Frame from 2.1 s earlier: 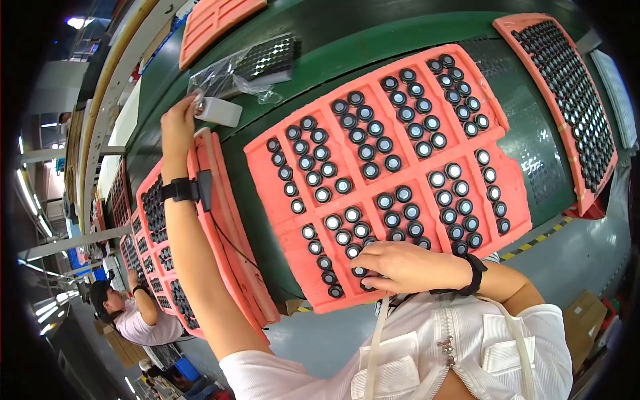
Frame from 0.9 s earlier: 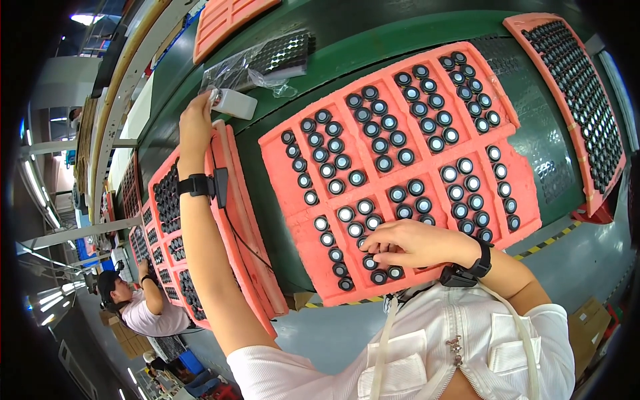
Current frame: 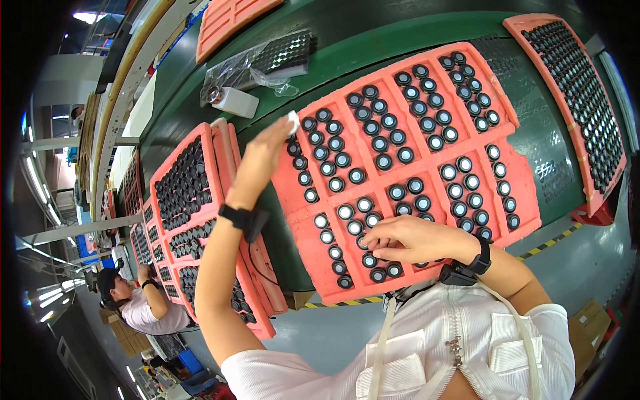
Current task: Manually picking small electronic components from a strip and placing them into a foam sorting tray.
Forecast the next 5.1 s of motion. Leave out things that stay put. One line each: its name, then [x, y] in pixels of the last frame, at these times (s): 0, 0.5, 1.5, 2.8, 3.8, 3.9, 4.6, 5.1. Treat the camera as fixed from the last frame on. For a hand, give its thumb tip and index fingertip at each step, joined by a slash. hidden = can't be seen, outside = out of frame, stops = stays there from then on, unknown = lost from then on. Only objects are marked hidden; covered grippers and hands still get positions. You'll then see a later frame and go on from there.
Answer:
white wiping cloth: [292, 122] [289, 137] [310, 106] [437, 231] [440, 90] [405, 53] [520, 212] [523, 171]
left hand: [281, 140]/[291, 123] [280, 158]/[290, 139] [300, 118]/[308, 104] [414, 257]/[433, 240] [423, 104]/[433, 95] [396, 62]/[402, 54] [490, 244]/[509, 231] [488, 195]/[504, 178]
right hand: [378, 256]/[366, 246] [378, 255]/[368, 245] [421, 242]/[410, 237] [519, 198]/[514, 190] [531, 184]/[524, 166] [530, 183]/[522, 165] [545, 191]/[532, 172] [545, 195]/[533, 175]

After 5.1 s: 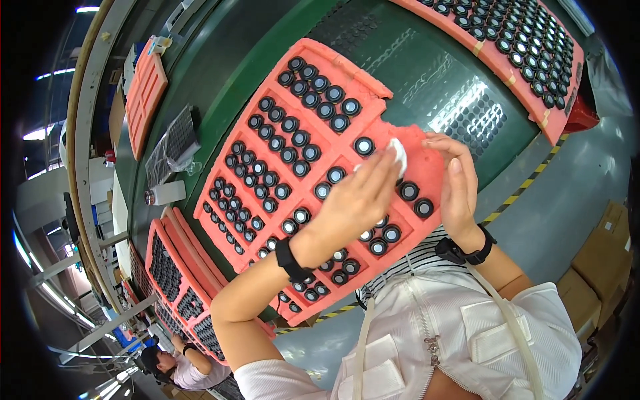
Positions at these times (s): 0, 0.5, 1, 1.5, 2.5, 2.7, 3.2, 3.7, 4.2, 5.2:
white wiping cloth: [396, 157] [291, 56] [218, 191] [182, 214] [182, 222] stops
clear strip of black dot stickers: [420, 75] [420, 75] [420, 75] [420, 75] [438, 239] [383, 318] [378, 288] [382, 276] [397, 276] [395, 289]
left hand: [384, 190]/[395, 164] [286, 78]/[295, 60] [220, 192]/[219, 180] [190, 217]/[182, 208] [417, 313]/[409, 292] [359, 345]/[359, 317] [363, 314]/[351, 298] [371, 295]/[352, 285] [383, 291]/[365, 284] [363, 288]/[358, 283]
right hand: [455, 161]/[431, 143] [445, 157]/[423, 146] [441, 155]/[422, 150] [458, 130]/[455, 102] [419, 315]/[410, 288] [428, 358]/[404, 335] [383, 301]/[364, 289] [379, 295]/[362, 285] [389, 288]/[380, 280] [384, 297]/[379, 288]

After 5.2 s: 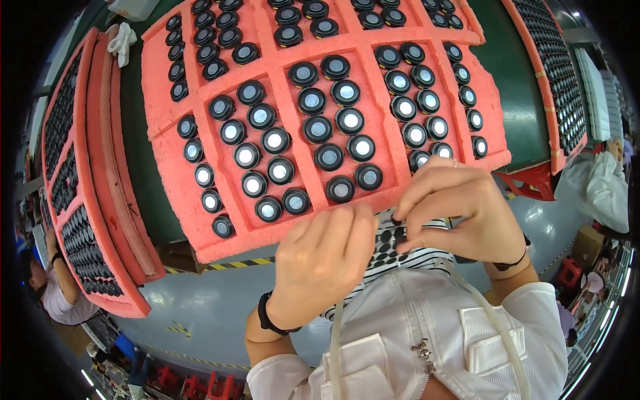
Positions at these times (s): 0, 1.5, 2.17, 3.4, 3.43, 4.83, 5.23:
clear strip of black dot stickers: [385, 243] [381, 224] [365, 256] [367, 241] [367, 241] [385, 240] [369, 243]
black round sticker: [400, 235] [370, 177] stops
black round sticker: hidden hidden [373, 238] [339, 186] stops
black round sticker: hidden hidden hidden [374, 231] [375, 231] [330, 156] [328, 156]
left hand: [359, 224]/[359, 212] [350, 220]/[356, 203] [331, 237]/[331, 218] [323, 236]/[328, 217] [323, 235]/[329, 216] [336, 209]/[330, 178] [318, 209]/[331, 177]
right hand: [406, 242]/[413, 223] [395, 226]/[398, 210] [379, 249]/[386, 229] [389, 236]/[386, 221] [389, 235]/[387, 221] [349, 159]/[354, 148] [363, 225]/[357, 206]

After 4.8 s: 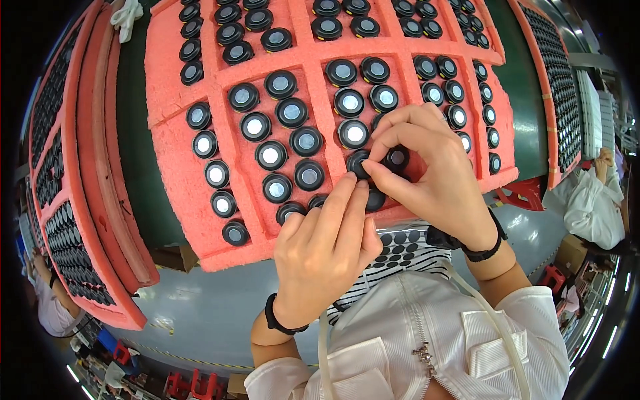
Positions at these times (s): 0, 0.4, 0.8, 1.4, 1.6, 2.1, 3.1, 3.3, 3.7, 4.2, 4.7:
clear strip of black dot stickers: [398, 248] [389, 252] [408, 249] [408, 243] [408, 242] [406, 244] [403, 233] [402, 239] [410, 252] [437, 238] [439, 243]
black round sticker: hidden [375, 236] [385, 202] [398, 157] stops
black round sticker: hidden hidden hidden hidden hidden hidden hidden hidden [421, 240] [446, 177] [446, 176]
left hand: [358, 218]/[356, 185] [341, 217]/[367, 187] [361, 219]/[404, 193] [363, 217]/[378, 180] [363, 217]/[376, 180] [358, 216]/[378, 178] [384, 234]/[371, 226] [393, 237]/[379, 234] [384, 229]/[371, 232] [431, 243]/[420, 233] [432, 233]/[424, 220]
right hand: [377, 167]/[384, 157] [390, 236]/[388, 217] [401, 241]/[400, 221] [405, 162]/[412, 156] [404, 164]/[411, 157] [418, 178]/[422, 154] [415, 246]/[421, 221] [418, 246]/[428, 228] [422, 252]/[433, 233] [448, 187]/[455, 179] [445, 184]/[454, 173]

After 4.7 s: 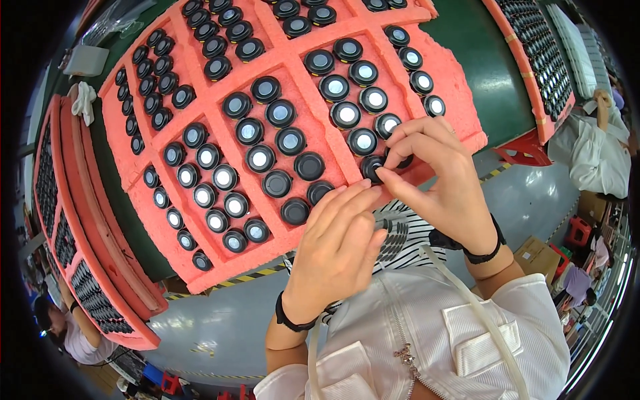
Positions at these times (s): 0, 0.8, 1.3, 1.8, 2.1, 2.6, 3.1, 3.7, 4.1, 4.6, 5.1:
clear strip of black dot stickers: [392, 240] [399, 240] [410, 236] [410, 236] [409, 237] [407, 239] [410, 247] [411, 231] [409, 230] [400, 231] [396, 230]
black round sticker: hidden [394, 217] [401, 155] stops
black round sticker: hidden hidden hidden hidden hidden [396, 213] [403, 221] [391, 128] stops
left hand: [382, 231]/[369, 219] [378, 224]/[368, 220] [396, 217]/[382, 218] [397, 213]/[381, 215] unknown
right hand: [389, 174]/[394, 161] [397, 241]/[406, 219] [411, 165]/[419, 157] [412, 163]/[420, 156] [411, 160]/[419, 152] [403, 216]/[408, 194] [411, 232]/[417, 211] [402, 133]/[410, 125] [398, 136]/[406, 119] [417, 236]/[421, 210] [413, 237]/[415, 212]

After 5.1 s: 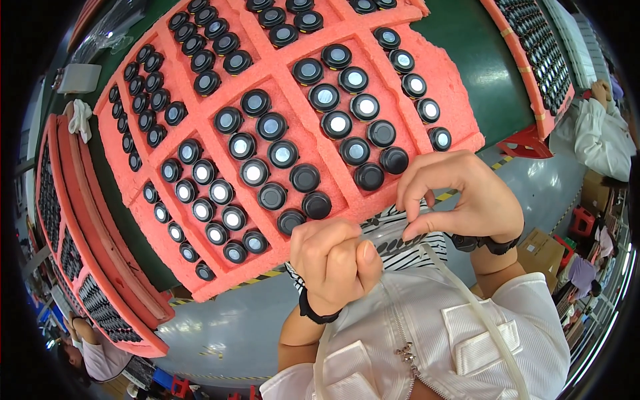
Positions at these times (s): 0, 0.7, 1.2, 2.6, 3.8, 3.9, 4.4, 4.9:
clear strip of black dot stickers: [392, 238] [393, 231] [392, 235] [392, 230] [437, 232] [440, 226] [432, 224] [432, 210]
black round sticker: [407, 234] [369, 155] [359, 151] stops
black round sticker: hidden hidden hidden [443, 219] [436, 139] [438, 139] [444, 140] [444, 140]
left hand: [366, 238]/[354, 240] [351, 207]/[341, 218] [359, 208]/[344, 216] [357, 205]/[347, 214] [423, 191]/[410, 196] [419, 188]/[407, 196] [402, 205]/[385, 206] [398, 170]/[388, 175]
right hand: [409, 244]/[411, 219] [380, 167]/[386, 156] [373, 156]/[380, 147] [443, 220]/[452, 202] [444, 147]/[449, 137] [446, 150]/[452, 136] [456, 229]/[461, 203] [460, 216]/[471, 200]

